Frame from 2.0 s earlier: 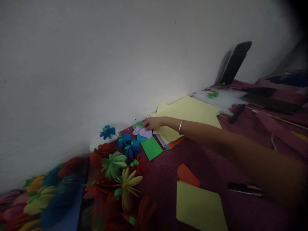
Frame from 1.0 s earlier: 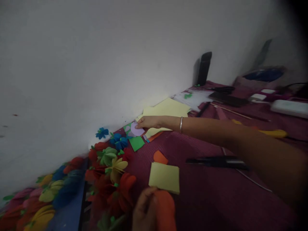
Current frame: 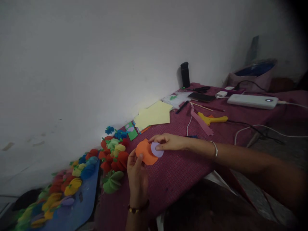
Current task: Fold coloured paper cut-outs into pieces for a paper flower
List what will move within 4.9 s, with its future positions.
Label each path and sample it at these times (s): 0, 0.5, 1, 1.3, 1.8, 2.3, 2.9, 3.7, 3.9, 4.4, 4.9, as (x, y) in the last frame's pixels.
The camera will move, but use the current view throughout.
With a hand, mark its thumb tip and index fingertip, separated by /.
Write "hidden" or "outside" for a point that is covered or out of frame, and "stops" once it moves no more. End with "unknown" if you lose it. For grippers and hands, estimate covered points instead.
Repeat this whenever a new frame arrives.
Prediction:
orange paper petal cut-out: (146, 153) (147, 148) (148, 151) (151, 153) (157, 151) (159, 161) (166, 134) (162, 130) (153, 138) (157, 137) (156, 139)
lilac paper petal cut-out: (157, 149) (157, 153) (165, 150) (171, 156) (171, 156) (171, 156) (171, 156) (156, 146) (153, 148) (147, 145) (155, 149)
left hand: (142, 154)/(139, 150) (138, 155)/(135, 150) (147, 155)/(143, 154) (146, 151)/(141, 148) (154, 154)/(152, 152) (144, 158)/(152, 156) (168, 156)/(169, 152) (155, 146)/(150, 144) (152, 147)/(147, 147) (149, 148)/(147, 146) (154, 148)/(151, 144)
right hand: (156, 151)/(156, 150) (157, 152)/(158, 155) (165, 151)/(165, 152) (158, 149)/(156, 147) (160, 151)/(158, 148) (166, 153)/(162, 156) (168, 132)/(170, 133) (165, 132)/(166, 129) (161, 139)/(158, 140) (159, 135)/(160, 135) (157, 142)/(155, 135)

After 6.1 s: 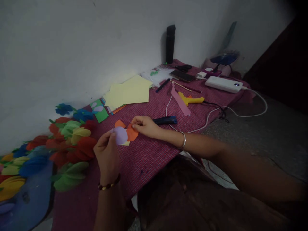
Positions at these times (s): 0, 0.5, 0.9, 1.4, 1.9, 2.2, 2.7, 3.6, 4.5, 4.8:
orange paper petal cut-out: (132, 133) (130, 128) (133, 132) (132, 134) (137, 137) hidden hidden (129, 132) hidden hidden
lilac paper petal cut-out: (120, 135) (132, 137) (127, 138) (132, 140) (131, 140) (133, 141) (133, 141) (134, 130) (134, 131) (134, 139)
left hand: (117, 133)/(117, 132) (130, 133)/(127, 131) (127, 133)/(122, 130) (130, 132)/(123, 130) (128, 133)/(126, 133) (130, 133)/(128, 133) (130, 132)/(128, 134) (136, 133)/(131, 129) (128, 131)/(129, 135) (133, 133)/(132, 138)
right hand: (133, 127)/(131, 127) (131, 128)/(130, 129) (131, 129)/(129, 130) (131, 130)/(128, 131) (132, 131)/(129, 132) (131, 131)/(129, 133) (132, 131)/(130, 134) (133, 124)/(135, 123) (133, 124)/(134, 124) (130, 131)/(132, 131)

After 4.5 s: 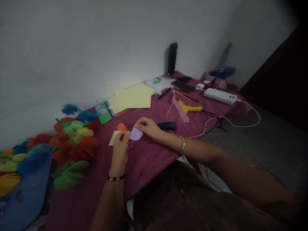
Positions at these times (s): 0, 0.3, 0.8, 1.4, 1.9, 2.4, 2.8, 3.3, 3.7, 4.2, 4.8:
orange paper petal cut-out: hidden hidden hidden (131, 126) (131, 126) (133, 137) (133, 138) (129, 132) (134, 137) (134, 128) hidden
lilac paper petal cut-out: (136, 133) (136, 140) (128, 134) (129, 131) (131, 130) (127, 134) (129, 134) (136, 120) (137, 133) stops
left hand: (130, 133)/(131, 137) (135, 135)/(133, 140) (127, 132)/(127, 133) (130, 133)/(130, 137) (124, 133)/(127, 140) (124, 132)/(125, 134) (125, 132)/(128, 132) (135, 135)/(133, 133) (135, 136)/(137, 141) (131, 134)/(134, 132) (132, 134)/(135, 136)
right hand: (135, 127)/(137, 127) (132, 133)/(134, 133) (133, 133)/(135, 133) (133, 134)/(136, 133) (133, 133)/(135, 133) (135, 127)/(131, 125) (133, 133)/(134, 134) (139, 118)/(141, 121) (136, 127)/(139, 128) (139, 128)/(140, 129) (138, 129)/(139, 130)

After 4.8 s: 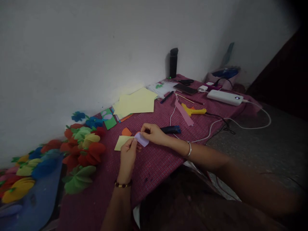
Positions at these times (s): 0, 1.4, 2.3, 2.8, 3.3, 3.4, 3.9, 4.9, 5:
orange paper petal cut-out: hidden hidden (138, 129) (140, 127) (136, 131) (137, 133) (137, 141) (138, 145) (138, 145)
lilac paper petal cut-out: (142, 139) (139, 137) (138, 136) (115, 120) (100, 110) (102, 112) (107, 117) (114, 104) (125, 111)
lilac paper petal cut-out: (108, 117) (108, 117) (108, 117) (108, 117) (108, 117) (108, 117) (108, 117) (116, 104) (127, 109)
left hand: (137, 139)/(140, 141) (143, 142)/(143, 145) (142, 140)/(141, 143) unknown
right hand: (142, 133)/(143, 135) (138, 135)/(143, 136) (140, 132)/(143, 134) (141, 121)/(144, 124) (137, 127)/(141, 129) (137, 128)/(141, 130) (138, 134)/(140, 136) (138, 127)/(136, 128) (138, 120)/(137, 121)

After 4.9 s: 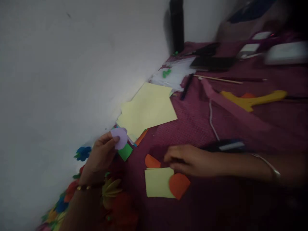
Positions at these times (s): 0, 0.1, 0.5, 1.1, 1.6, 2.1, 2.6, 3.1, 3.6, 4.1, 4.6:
lilac paper petal cut-out: (119, 138) (141, 146) (177, 163) (160, 168) (165, 156) (150, 149) (146, 151) (162, 163) (164, 155) (170, 159) (168, 155)
lilac paper petal cut-out: (121, 135) (143, 142) (173, 154) (168, 148) (169, 151) (170, 146) (167, 145) (177, 155) (169, 146) (166, 147) (168, 153)
left hand: (121, 138)/(119, 138) (141, 143)/(138, 143) (175, 162)/(170, 168) (162, 170)/(157, 169) (165, 153)/(162, 157) (152, 150)/(143, 141) (149, 154)/(142, 144) (162, 159)/(160, 156) (162, 154)/(162, 154) (168, 162)/(158, 150) (165, 155)/(159, 148)
right hand: (172, 166)/(168, 167) (168, 155)/(166, 155) (170, 143)/(172, 148) (170, 142)/(174, 142) (169, 142)/(170, 145) (170, 138)/(172, 141) (171, 146)/(168, 140) (173, 153)/(180, 153) (170, 142)/(169, 147) (170, 148)/(166, 150) (170, 153)/(164, 149)

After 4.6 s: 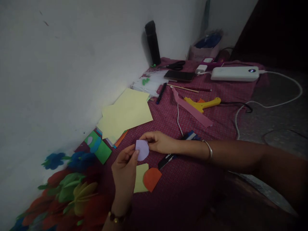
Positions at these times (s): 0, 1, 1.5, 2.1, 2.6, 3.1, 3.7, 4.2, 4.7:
left hand: (139, 151)/(135, 145) (140, 148)/(138, 151) (140, 149)/(135, 152) (141, 150)/(135, 150) (142, 150)/(138, 148) (134, 160)/(141, 156) (136, 160)/(142, 155) (138, 152)/(130, 150) (137, 152)/(135, 149)
right hand: (144, 148)/(139, 145) (148, 149)/(139, 147) (144, 140)/(142, 144) (142, 142)/(143, 144) (145, 146)/(145, 146) (143, 146)/(138, 144) (140, 149)/(149, 152) (140, 147)/(143, 149) (143, 152)/(143, 151)

